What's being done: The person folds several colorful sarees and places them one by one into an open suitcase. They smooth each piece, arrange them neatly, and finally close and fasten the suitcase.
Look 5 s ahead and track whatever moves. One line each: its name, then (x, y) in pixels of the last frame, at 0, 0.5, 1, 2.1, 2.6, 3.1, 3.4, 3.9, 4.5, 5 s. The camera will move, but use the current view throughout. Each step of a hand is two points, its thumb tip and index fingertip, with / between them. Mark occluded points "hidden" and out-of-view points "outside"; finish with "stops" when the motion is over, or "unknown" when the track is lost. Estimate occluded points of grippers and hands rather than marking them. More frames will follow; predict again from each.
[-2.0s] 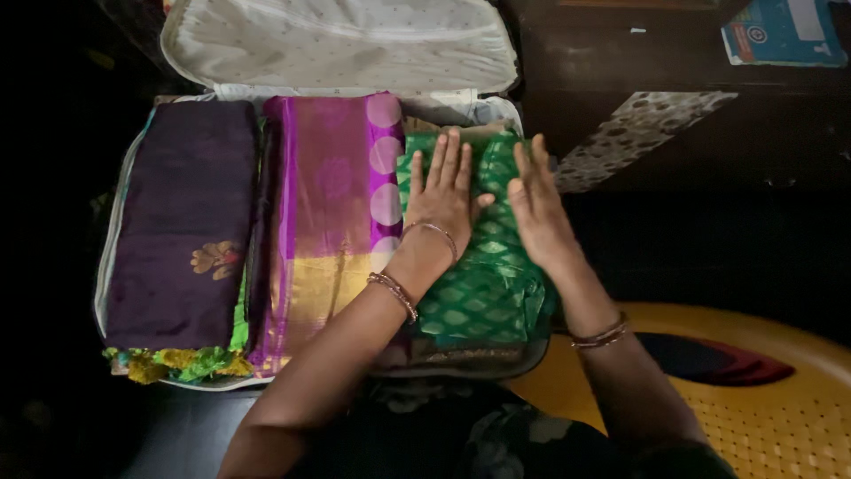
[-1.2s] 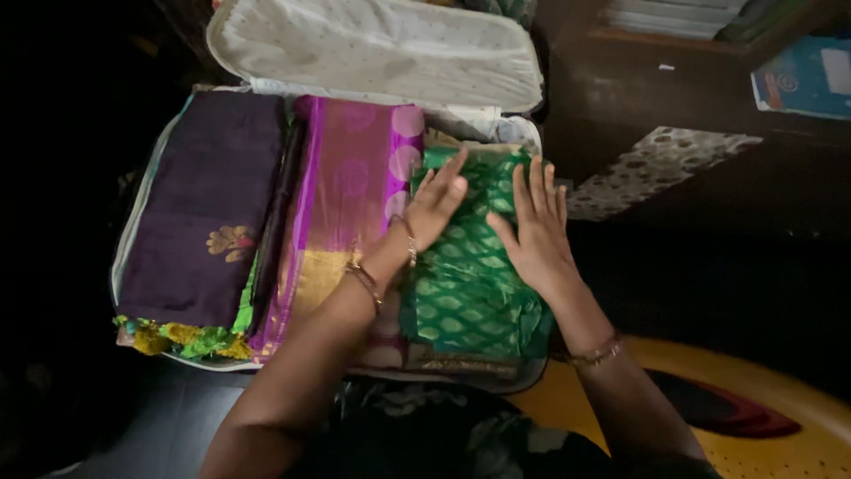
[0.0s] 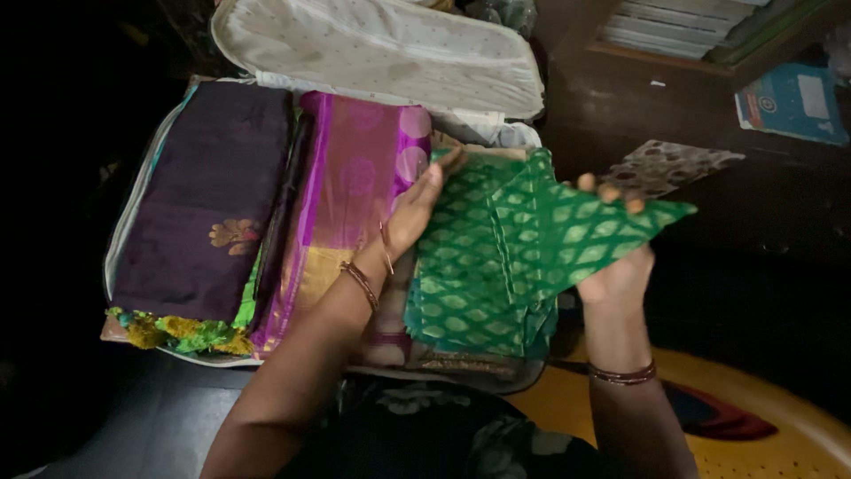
left hand: (432, 164)/(453, 147) (490, 254)/(485, 206) (440, 260)/(456, 205) (499, 224)/(468, 173) (471, 210)/(451, 164) (287, 135)/(262, 91) (292, 141)/(269, 100) (290, 131)/(275, 93) (283, 132)/(272, 97) (234, 347)/(273, 257)
right hand: (631, 212)/(631, 217) (614, 199)/(589, 168) (460, 250)/(443, 202) (505, 217)/(539, 177) (515, 210)/(541, 170) (383, 152)/(397, 110) (364, 169)/(387, 130) (354, 156)/(380, 123) (273, 189)/(298, 138) (264, 366)/(268, 282)

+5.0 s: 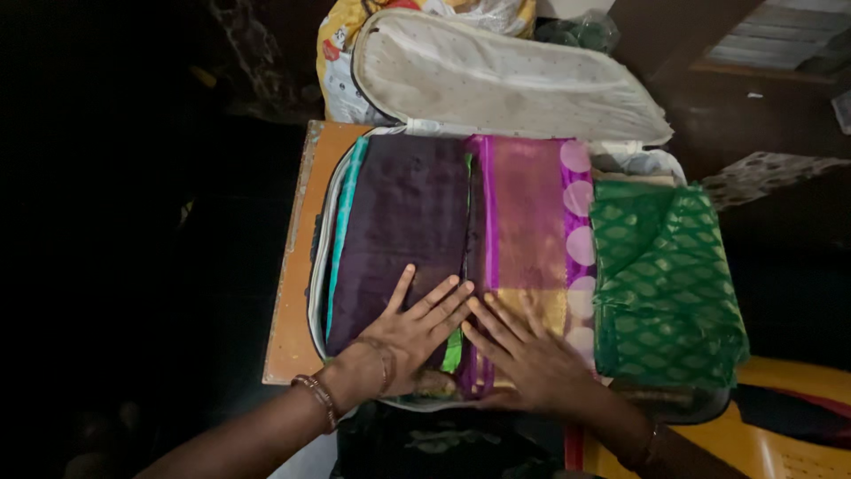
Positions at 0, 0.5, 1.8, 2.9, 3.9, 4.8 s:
dark purple saree with tassels: (399, 250) (399, 250) (419, 249) (401, 252) stops
left hand: (454, 390)/(473, 301) (465, 327)/(467, 271) (412, 148)/(363, 139) (493, 193)/(487, 168) (590, 246)/(595, 194) (628, 232)/(636, 188)
right hand: (478, 407)/(469, 325) (497, 375)/(475, 311) (512, 198)/(516, 156) (501, 204)/(500, 171) (604, 199)/(600, 178) (742, 172)/(723, 155)

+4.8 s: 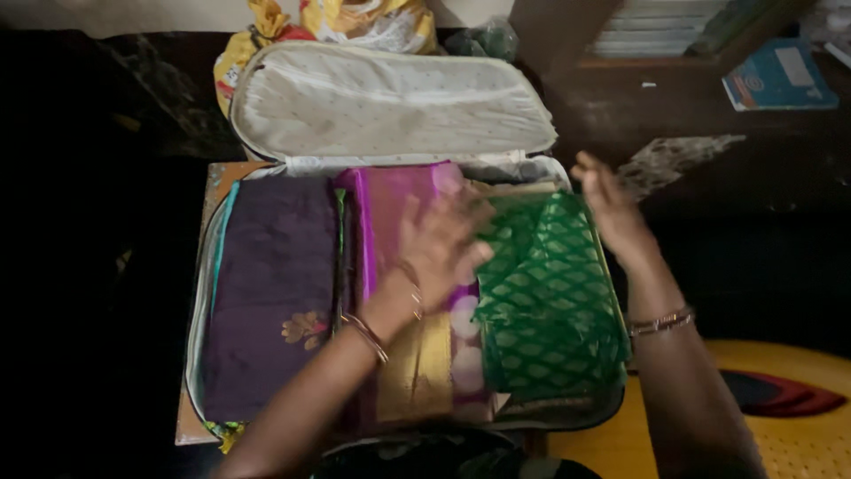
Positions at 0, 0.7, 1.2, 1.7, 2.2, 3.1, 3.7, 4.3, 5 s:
black suitcase lid with white lining: (392, 102) (402, 103) (401, 105) (399, 105) (399, 125) stops
dark purple saree with tassels: (274, 298) (274, 298) (274, 298) (274, 298) (274, 298) (297, 308) (297, 302) (267, 317) (268, 319)
left hand: (483, 252)/(483, 207) (283, 131)/(239, 132) (265, 141)/(255, 132) (290, 121)/(262, 91) (413, 213)/(397, 185) (341, 183)/(321, 190) (334, 182)/(324, 183) (293, 284)/(275, 246) (256, 299)/(213, 254)
right hand: (591, 175)/(583, 159) (553, 120)/(547, 129) (545, 139)/(545, 131) (535, 117)/(547, 94) (435, 213)/(437, 196) (366, 195)/(368, 181) (356, 201)/(367, 193) (291, 357)/(304, 287) (300, 307)/(326, 249)

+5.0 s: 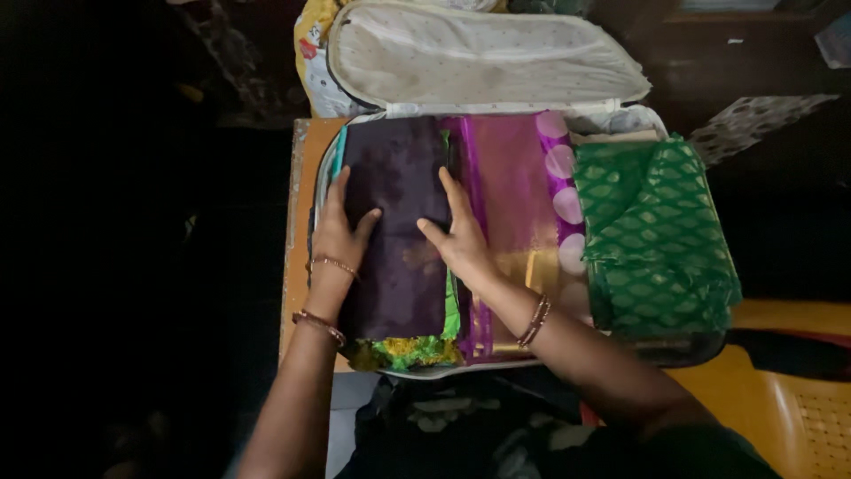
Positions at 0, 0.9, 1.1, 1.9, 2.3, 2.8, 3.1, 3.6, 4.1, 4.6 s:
green leaf-patterned saree: (654, 239) (654, 239) (654, 239) (654, 239) (645, 240) (637, 238) (638, 243) (626, 244) (619, 241) (623, 236)
left hand: (377, 216)/(340, 170) (494, 230)/(487, 188) (557, 270)/(556, 225) (604, 251)/(587, 203) (659, 259)/(643, 207) (660, 253)/(648, 207) (684, 259)/(679, 205) (675, 259)/(667, 209) (667, 255)/(656, 207) (641, 245)/(631, 213)
right hand: (418, 224)/(443, 169) (574, 214)/(565, 155) (621, 212)/(628, 171) (665, 203)/(656, 170) (699, 195)/(719, 159) (740, 190)/(718, 165) (739, 204)/(716, 175) (703, 203)/(712, 165) (687, 187)/(694, 147) (678, 184)/(697, 163)

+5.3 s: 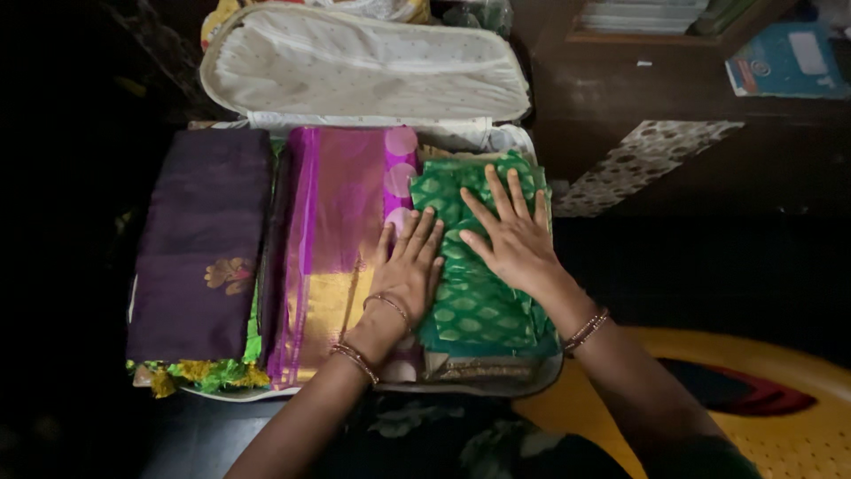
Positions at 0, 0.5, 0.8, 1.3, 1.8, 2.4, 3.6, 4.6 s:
black suitcase lid with white lining: (364, 64) (364, 64) (364, 64) (368, 37) (366, 48) (374, 49) (351, 3) (377, 155)
left hand: (442, 259)/(439, 219) (385, 246)/(375, 191) (384, 239)/(374, 191) (309, 113)/(288, 82) (231, 53)/(219, 60) (223, 65)/(222, 63) (158, 57)/(163, 56) (43, 98)/(128, 99)
right hand: (465, 236)/(467, 193) (405, 282)/(395, 222) (421, 258)/(409, 210) (506, 84)/(521, 71) (513, 70)/(519, 85) (524, 89)/(523, 80) (525, 84)/(534, 59) (563, 110)/(559, 89)

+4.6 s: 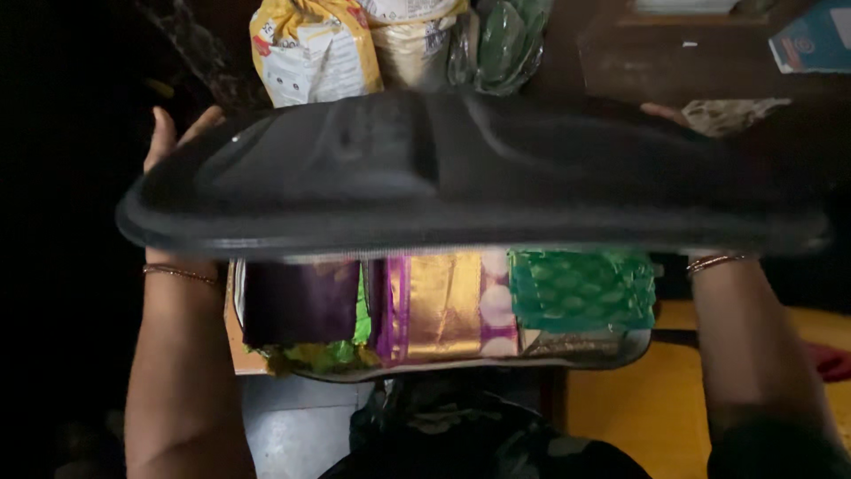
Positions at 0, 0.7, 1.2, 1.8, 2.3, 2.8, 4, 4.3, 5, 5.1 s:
black suitcase lid with white lining: (459, 173) (453, 244) (463, 247) (459, 274) (445, 271) (439, 269) (387, 268) (396, 279) (409, 269) (413, 274)
left hand: (150, 117)/(219, 115) (279, 205)/(247, 158) (294, 190)/(289, 156) (440, 246)/(450, 207) (434, 349)/(449, 305) (447, 413)/(469, 348) (274, 375)/(241, 336) (299, 377)/(269, 342) (248, 388)/(230, 363) (273, 348)/(253, 317)
right hand: (672, 133)/(659, 110) (643, 231)/(643, 185) (591, 178)/(579, 156) (476, 211)/(459, 183) (439, 301)/(425, 247) (399, 314)/(372, 280) (285, 388)/(221, 343) (288, 383)/(220, 348) (282, 401)/(238, 347) (286, 403)/(263, 354)

